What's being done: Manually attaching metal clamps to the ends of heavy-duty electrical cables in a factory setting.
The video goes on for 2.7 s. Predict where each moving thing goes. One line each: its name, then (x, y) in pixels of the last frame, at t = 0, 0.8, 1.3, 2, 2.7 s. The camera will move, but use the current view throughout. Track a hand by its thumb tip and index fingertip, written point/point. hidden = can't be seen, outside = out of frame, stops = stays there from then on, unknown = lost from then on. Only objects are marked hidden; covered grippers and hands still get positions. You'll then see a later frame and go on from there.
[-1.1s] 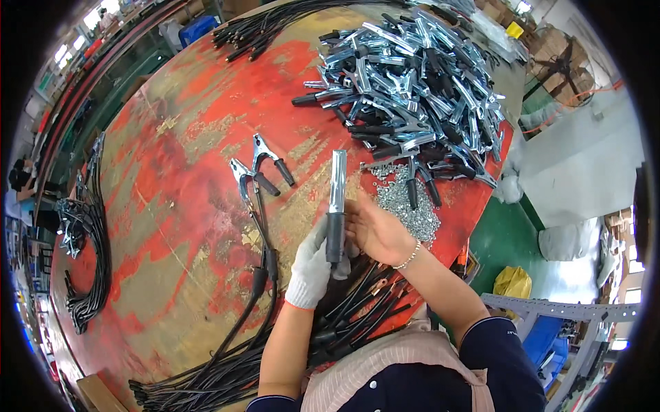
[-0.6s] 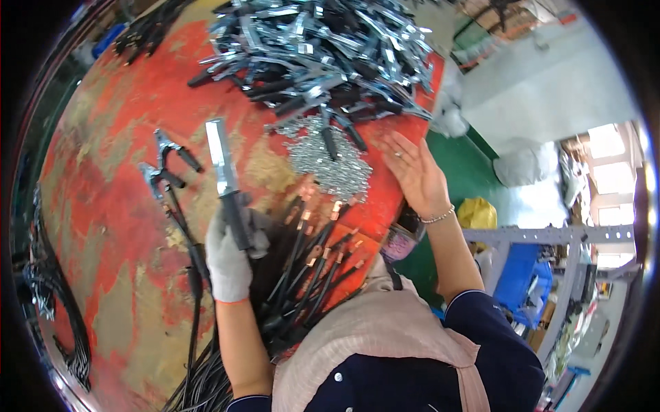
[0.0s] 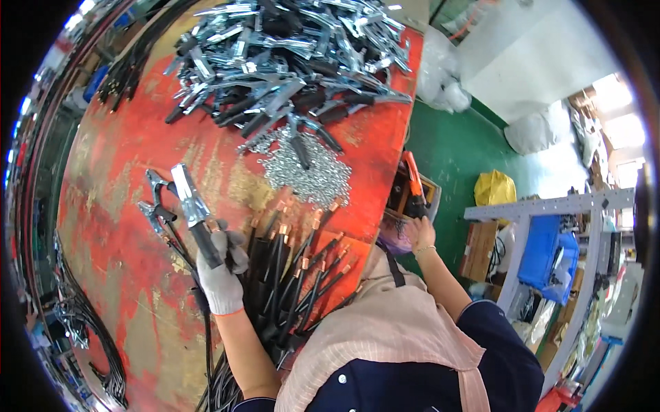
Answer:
metal clamp with black handles: (196, 214) (227, 213) (252, 202) (273, 204) (216, 216)
left hand: (218, 232)/(221, 225) (224, 232)/(233, 223) (240, 233)/(243, 220) (242, 237)/(234, 218) (219, 232)/(225, 217)
right hand: (425, 215)/(419, 213) (285, 150)/(286, 145) (261, 157)/(262, 151) (262, 195)/(258, 205) (271, 162)/(273, 156)

